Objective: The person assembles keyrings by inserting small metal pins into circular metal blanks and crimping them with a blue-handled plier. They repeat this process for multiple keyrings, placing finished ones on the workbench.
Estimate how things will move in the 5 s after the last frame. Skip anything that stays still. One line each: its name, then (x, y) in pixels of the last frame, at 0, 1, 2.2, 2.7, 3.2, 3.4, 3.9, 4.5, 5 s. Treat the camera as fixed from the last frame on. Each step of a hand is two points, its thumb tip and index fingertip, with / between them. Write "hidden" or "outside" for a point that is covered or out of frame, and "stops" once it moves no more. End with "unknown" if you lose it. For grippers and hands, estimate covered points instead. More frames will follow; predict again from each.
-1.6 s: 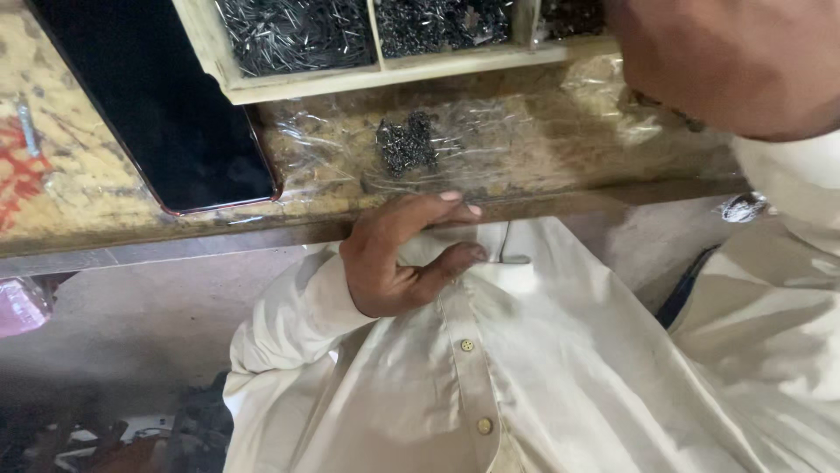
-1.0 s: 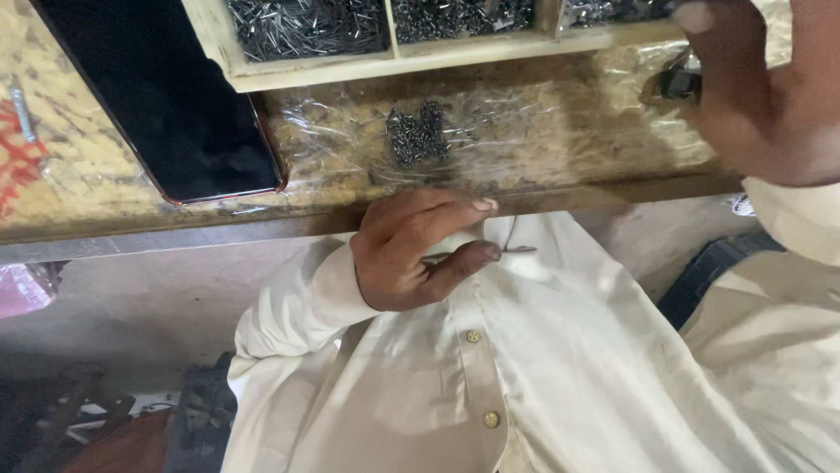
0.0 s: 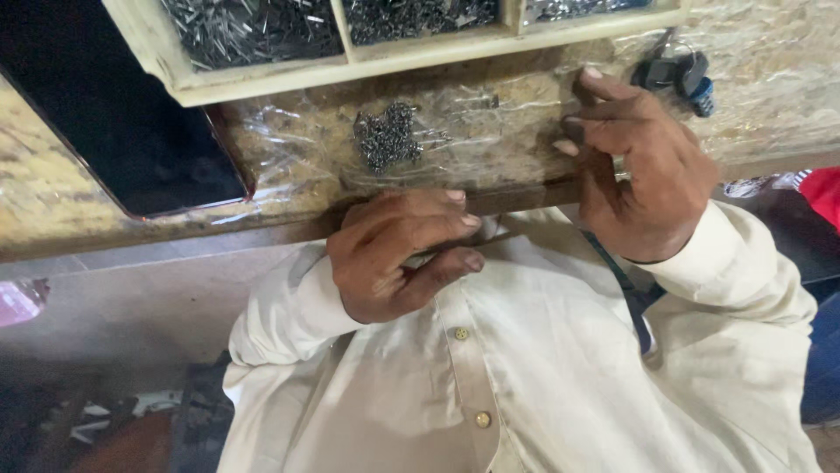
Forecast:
small metal lock shutter piece: hidden (503, 95) (473, 243) (476, 250) (475, 259) (475, 259) (447, 242) (426, 256) (433, 263)
left hand: (482, 267)/(469, 226) (450, 251)/(426, 248) (464, 251)/(456, 237) (462, 263)/(454, 250) (456, 266)/(455, 255) (461, 269)/(453, 255) (435, 247)/(438, 246) (417, 259)/(418, 244) (422, 266)/(428, 257)
right hand: (600, 137)/(602, 142) (523, 149)/(509, 128) (475, 249)/(499, 224) (493, 223)/(489, 218) (483, 228)/(495, 229) (485, 223)/(494, 230) (507, 216)/(504, 207) (512, 172)/(478, 137) (515, 159)/(512, 145)

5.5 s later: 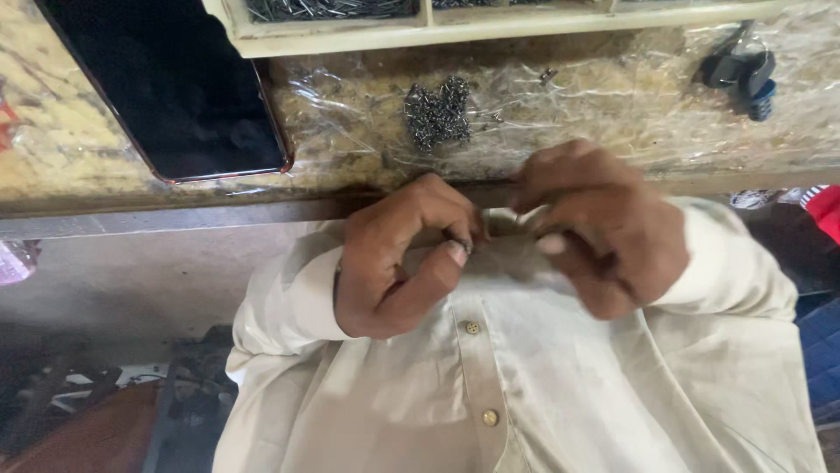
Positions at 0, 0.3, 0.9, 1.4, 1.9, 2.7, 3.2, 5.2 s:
small metal lock shutter piece: (463, 244) (494, 242) (502, 245) (480, 200) (481, 213) (485, 235) (490, 238) (456, 213)
left hand: (455, 244)/(461, 238) (483, 243)/(480, 228) (488, 249)/(484, 237) (468, 214)/(463, 199) (468, 219)/(469, 203) (470, 233)/(473, 226) (476, 238)/(480, 230) (445, 219)/(452, 215)
right hand: (572, 216)/(566, 215) (517, 231)/(526, 221) (541, 225)/(541, 223) outside (421, 14)/(407, 15) (519, 237)/(520, 221) (536, 254)/(532, 226) unknown

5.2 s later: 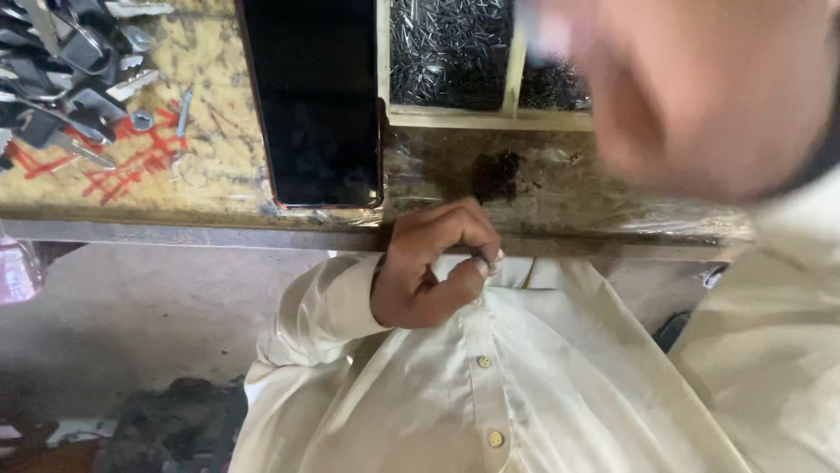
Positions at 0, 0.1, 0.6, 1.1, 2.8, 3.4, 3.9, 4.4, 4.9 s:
black keys with blue-capped lock cylinder: (700, 175) (700, 175) (700, 175) (700, 175) (700, 175) (700, 175) (700, 175) (700, 175) (553, 294)
grey metal lock cylinder: hidden hidden (509, 280) (510, 294) hidden (497, 245) (494, 277) (493, 307) (484, 259)
blue lock cylinder cap: hidden hidden hidden hidden (679, 94) (524, 264) (499, 277) (505, 311) (496, 260)
small metal lock shutter piece: (487, 261) (476, 280) (494, 295) (506, 288) hidden hidden hidden hidden hidden
left hand: (476, 266)/(484, 262) (469, 275)/(477, 272) (480, 291)/(491, 289) (493, 293)/(490, 287) (502, 283)/(517, 275) (484, 255)/(499, 247) (494, 291)/(495, 238) (502, 312)/(510, 288) (489, 264)/(503, 240)

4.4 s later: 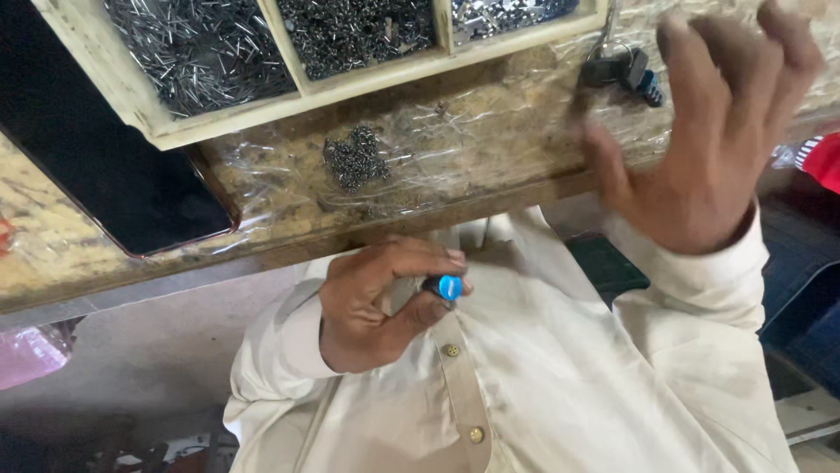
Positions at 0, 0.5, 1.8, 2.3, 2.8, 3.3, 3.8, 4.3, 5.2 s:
black keys with blue-capped lock cylinder: (619, 75) (492, 257) (475, 220) hidden hidden hidden hidden hidden hidden
black-headed keys on a ring: hidden hidden hidden hidden outside (769, 25) (443, 239) (432, 230) (426, 238)
grey metal lock cylinder: (436, 285) (408, 238) (405, 241) (371, 221) (380, 242) (411, 242) (409, 239) hidden hidden
blue lock cylinder cap: (450, 286) (429, 232) (427, 232) (395, 211) (398, 238) (427, 237) (435, 231) hidden hidden
left hand: (447, 288)/(450, 260) (422, 240)/(415, 214) (408, 238)/(394, 216) (379, 217)/(360, 200) (397, 238)/(382, 221) (417, 239)/(408, 222) (421, 243)/(410, 217) (426, 238)/(419, 218) (435, 253)/(430, 222)
right hand: (567, 136)/(615, 70) (538, 230)/(517, 216) (523, 208)/(487, 194) unknown

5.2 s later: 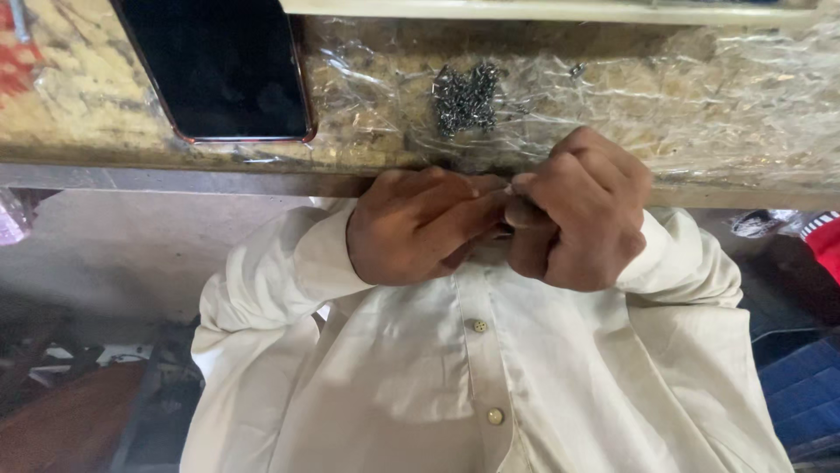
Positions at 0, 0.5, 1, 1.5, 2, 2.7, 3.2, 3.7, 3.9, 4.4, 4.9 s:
black-headed keys on a ring: (520, 210) outside stops
small metal lock shutter piece: (577, 70) (577, 70) hidden hidden hidden (487, 240) (493, 233) (510, 232) (514, 231) (504, 240) (490, 185)
left hand: (481, 229)/(495, 195) (505, 250)/(489, 165) (503, 285)/(516, 246) (487, 281)/(503, 256) (482, 272)/(473, 261) (467, 240)/(489, 225) (478, 235)/(486, 224) (494, 242)/(492, 226) (498, 240)/(494, 230) (484, 245)/(484, 228) (485, 195)/(483, 174)
right hand: (530, 194)/(533, 177) (600, 170)/(627, 138) (517, 245)/(520, 231) (555, 181)/(534, 128) (605, 154)/(624, 148) (604, 155)/(617, 144) (550, 253)/(546, 240) (528, 255)/(541, 235) (533, 228)/(537, 221) (537, 234)/(535, 226) outside

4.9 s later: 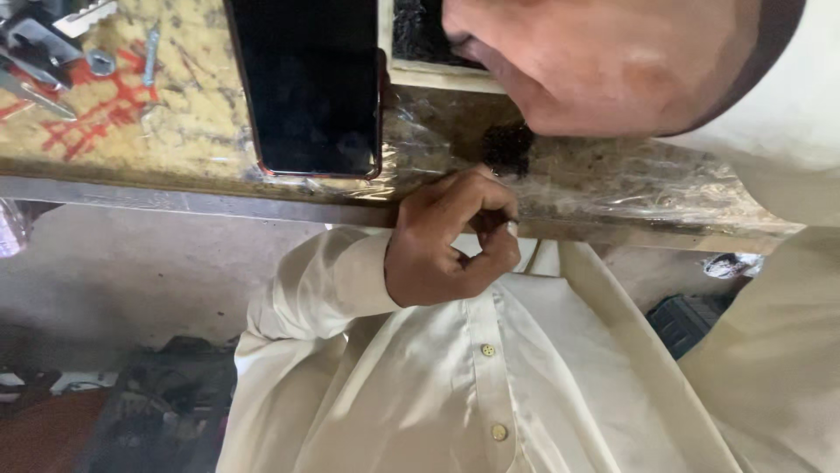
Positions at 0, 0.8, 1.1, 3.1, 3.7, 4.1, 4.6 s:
small metal lock shutter piece: (513, 223) (513, 251) (516, 259) (525, 227) (499, 281) stops
grey metal lock cylinder: hidden hidden hidden hidden (578, 242) (521, 271) (524, 266)
left hand: (506, 232)/(507, 214) (496, 246)/(499, 244) (501, 261)/(508, 254) (515, 230)/(523, 216) (489, 275)/(502, 267) (483, 276)/(496, 273) (489, 279)/(499, 276)
right hand: (517, 54)/(497, 26) (545, 249)/(546, 247) (550, 267)/(555, 265) unknown

